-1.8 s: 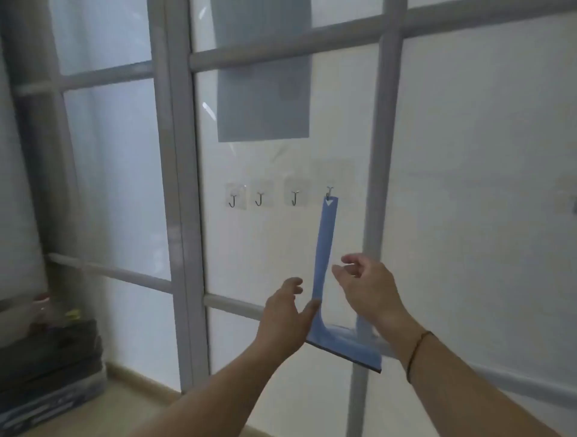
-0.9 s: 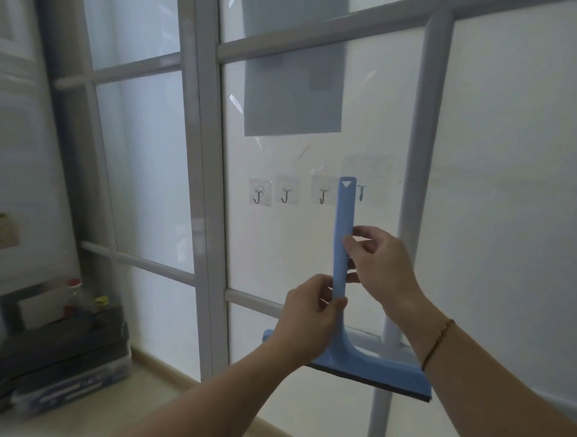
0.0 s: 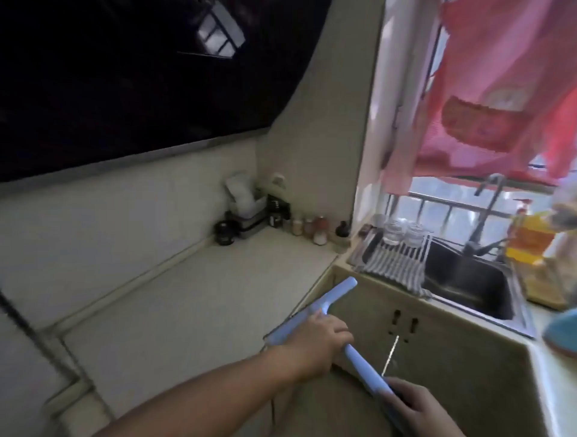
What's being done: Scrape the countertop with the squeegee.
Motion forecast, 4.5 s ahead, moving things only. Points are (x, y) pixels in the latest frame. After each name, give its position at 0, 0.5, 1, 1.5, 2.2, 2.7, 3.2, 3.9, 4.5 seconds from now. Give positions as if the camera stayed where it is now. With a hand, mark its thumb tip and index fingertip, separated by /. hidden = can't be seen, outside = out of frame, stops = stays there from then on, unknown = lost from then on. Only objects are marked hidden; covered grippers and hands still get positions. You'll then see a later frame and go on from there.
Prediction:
light blue squeegee: (346, 348) (145, 326) (112, 315) (111, 324) (131, 345) (148, 356) (165, 368) (185, 385) (201, 402)
left hand: (324, 358)/(340, 349) (144, 320)/(155, 330) (111, 313)/(121, 314) (111, 318)/(121, 318) (132, 341)/(142, 342) (150, 350)/(160, 352) (166, 358)/(178, 360) (184, 376)/(199, 376) (199, 391)/(217, 392)
right hand: (373, 387)/(367, 396) (157, 336)/(162, 347) (117, 321)/(118, 330) (115, 326)/(117, 343) (133, 351)/(141, 369) (152, 363)/(164, 383) (175, 371)/(188, 389) (198, 390)/(213, 412) (217, 411)/outside

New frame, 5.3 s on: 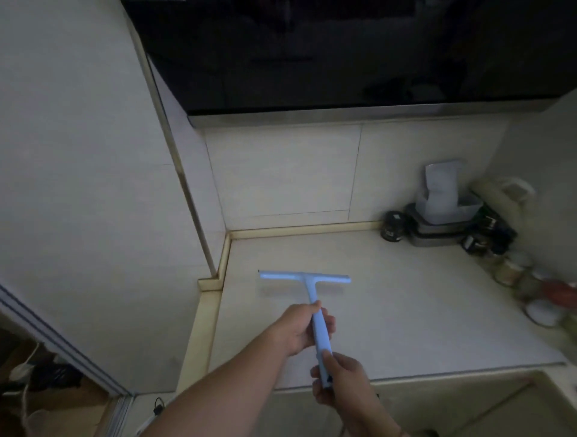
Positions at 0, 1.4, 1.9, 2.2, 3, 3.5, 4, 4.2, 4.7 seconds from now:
light blue squeegee: (317, 315) (328, 259) (335, 284) (338, 301) (353, 362) (360, 367) (373, 256) (370, 245) (368, 258)
left hand: (319, 304)/(326, 315) (328, 253)/(332, 259) (334, 277)/(339, 285) (336, 293)/(343, 302) (350, 348)/(359, 360) (358, 355)/(367, 366) (369, 250)/(374, 257) (366, 239)/(370, 245) (366, 254)/(367, 261)
right hand: (323, 353)/(315, 369) (335, 273)/(333, 288) (342, 304)/(340, 326) (346, 325)/(346, 354) (364, 402)/outside (370, 407)/outside (385, 273)/(387, 291) (378, 257)/(380, 273) (374, 275)/(376, 292)

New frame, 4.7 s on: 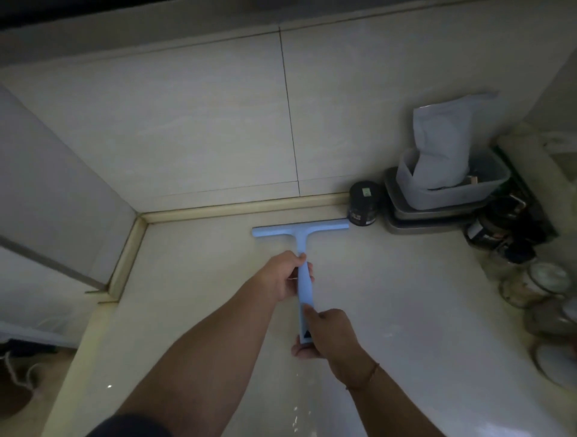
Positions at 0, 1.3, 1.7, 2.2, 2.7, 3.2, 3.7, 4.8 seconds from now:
light blue squeegee: (304, 270) outside outside (417, 303) (415, 325) outside outside (454, 292)
left hand: (307, 258)/(309, 267) outside (372, 422)/outside (413, 285)/(417, 296) (409, 313)/(413, 319) (440, 421)/(450, 432) outside (446, 276)/(448, 284)
right hand: (301, 306)/(299, 335) outside outside (437, 341)/(427, 370) (430, 378)/(430, 420) outside outside (472, 329)/(468, 363)

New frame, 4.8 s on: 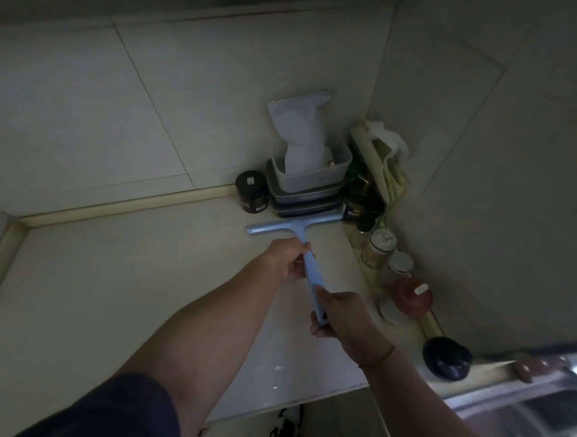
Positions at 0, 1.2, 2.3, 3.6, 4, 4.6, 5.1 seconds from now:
light blue squeegee: (309, 259) outside (22, 259) outside outside outside (28, 347)
left hand: (310, 248)/(312, 254) (359, 410)/(367, 434) (40, 239)/(48, 246) outside outside outside (57, 305)/(60, 314)
right hand: (315, 286)/(311, 314) outside (1, 289)/outside outside outside outside outside

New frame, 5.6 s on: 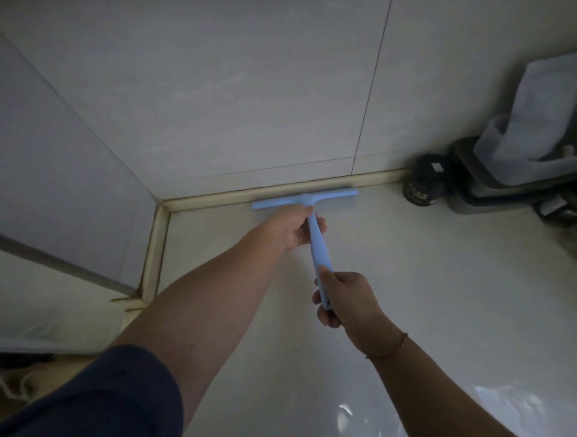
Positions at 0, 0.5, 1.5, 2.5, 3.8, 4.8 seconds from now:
light blue squeegee: (316, 237) (324, 288) outside outside (389, 290) outside
left hand: (312, 211)/(317, 219) (317, 261)/(325, 271) (345, 436)/outside (381, 388)/(394, 407) (375, 262)/(386, 271) outside
right hand: (322, 268)/(316, 293) (329, 340)/(324, 369) outside outside (407, 343)/(410, 377) outside

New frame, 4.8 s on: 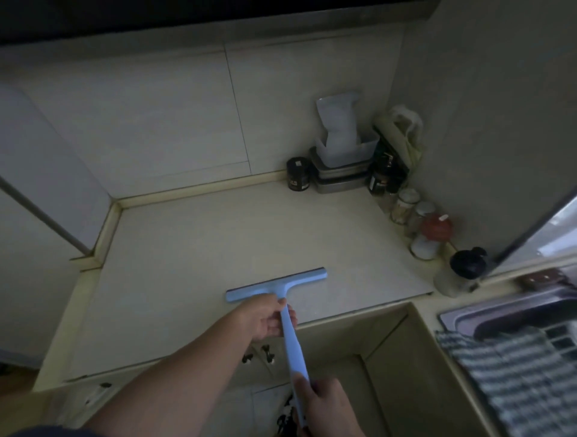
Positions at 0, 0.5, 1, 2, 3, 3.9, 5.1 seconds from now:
light blue squeegee: (288, 329) (333, 228) (334, 213) (378, 311) (357, 221) (412, 316) (129, 241)
left hand: (286, 304)/(290, 311) (326, 211)/(331, 216) (329, 201)/(334, 206) (361, 286)/(371, 293) (350, 212)/(356, 214) (395, 286)/(404, 295) (138, 222)/(141, 225)
right hand: (294, 368)/(299, 410) (340, 241)/(337, 263) (339, 226)/(340, 242) (393, 342)/(410, 382) (369, 241)/(373, 262) (432, 355)/(454, 397) (120, 260)/(113, 273)

